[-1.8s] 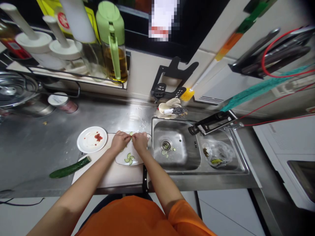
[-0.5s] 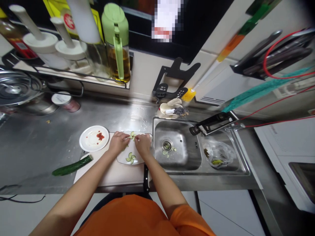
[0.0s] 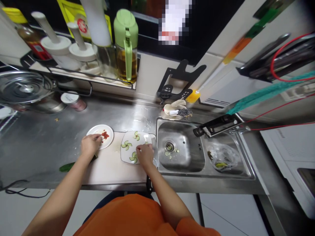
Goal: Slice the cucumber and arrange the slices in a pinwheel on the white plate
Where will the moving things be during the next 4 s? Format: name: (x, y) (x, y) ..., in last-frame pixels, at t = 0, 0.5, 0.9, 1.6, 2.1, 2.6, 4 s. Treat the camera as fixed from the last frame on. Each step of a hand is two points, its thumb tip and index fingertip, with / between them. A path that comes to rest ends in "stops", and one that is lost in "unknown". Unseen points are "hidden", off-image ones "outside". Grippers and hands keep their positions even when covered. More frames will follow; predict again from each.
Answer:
left hand: (100, 137)/(101, 136) (100, 137)/(101, 136) (109, 140)/(108, 140) (145, 148)/(145, 149) stops
right hand: (138, 148)/(136, 149) (138, 150)/(136, 150) (142, 152)/(140, 152) (150, 150)/(148, 149) stops

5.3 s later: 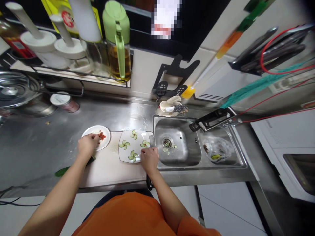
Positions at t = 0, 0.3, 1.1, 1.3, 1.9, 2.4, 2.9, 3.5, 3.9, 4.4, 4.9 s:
left hand: (98, 136)/(98, 138) (99, 137)/(99, 138) (125, 154)/(126, 155) (132, 157)/(132, 157) (132, 157)/(132, 157) (132, 158)/(132, 157) (132, 158)/(132, 157) (118, 155)/(117, 151) (123, 155)/(122, 152) (123, 155)/(121, 152) (116, 157)/(114, 153)
right hand: (143, 151)/(141, 152) (143, 152)/(141, 152) (140, 154)/(139, 155) (137, 156)/(135, 155) (135, 155)/(134, 157) (135, 155)/(134, 157) (136, 155)/(134, 157) (150, 155)/(149, 152) (150, 156)/(149, 152) (150, 156)/(148, 151) (146, 156)/(144, 150)

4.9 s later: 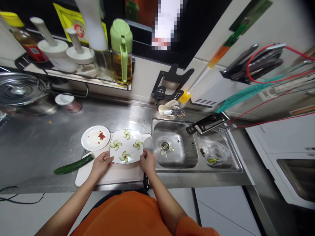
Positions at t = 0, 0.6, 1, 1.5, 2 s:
right hand: (144, 156)/(142, 150) (142, 156)/(142, 150) (140, 155)/(141, 150) (134, 154)/(136, 148) (135, 156)/(137, 150)

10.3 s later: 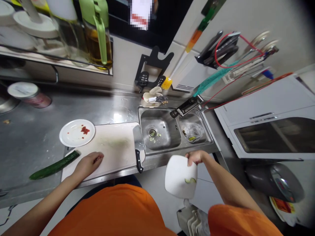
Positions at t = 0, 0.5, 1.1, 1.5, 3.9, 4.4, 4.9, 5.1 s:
plain white square plate: (181, 177) (136, 120) (120, 113) stops
green cucumber: (55, 167) (55, 167) (55, 167) (55, 167) (56, 168) (96, 153) (101, 150) (102, 150)
leftover cucumber slices: (190, 181) (136, 128) (119, 121) (119, 121) hidden hidden hidden hidden
left hand: (101, 159)/(103, 158) (106, 151)/(107, 150) (111, 122)/(110, 121) (111, 123)/(108, 121) (76, 158)/(74, 152) (112, 148)/(113, 143) (116, 147)/(115, 140) (116, 147)/(115, 141)
right hand: (190, 168)/(184, 164) (145, 125)/(143, 122) (128, 118)/(127, 114) (126, 118)/(127, 116) unknown

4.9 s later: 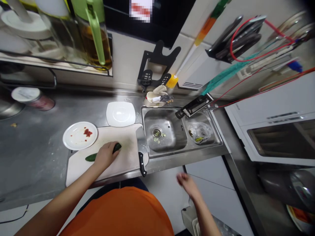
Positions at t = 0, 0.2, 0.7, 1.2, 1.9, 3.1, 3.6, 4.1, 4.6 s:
green cucumber: (103, 153) (104, 153) (107, 151) (108, 152) (108, 153) (113, 148) (114, 146) (115, 145) (116, 143)
black-handled kitchen knife: (141, 151) (141, 151) (141, 145) (144, 140) (129, 143) (126, 142) (126, 142) (127, 146) (127, 146)
right hand: (172, 167)/(171, 172) (157, 134)/(156, 137) (141, 155)/(138, 151) (150, 152)/(146, 147) (138, 151)/(134, 150) (136, 150)/(131, 148) (137, 153)/(132, 149) (141, 159)/(133, 153) (140, 159)/(134, 155)

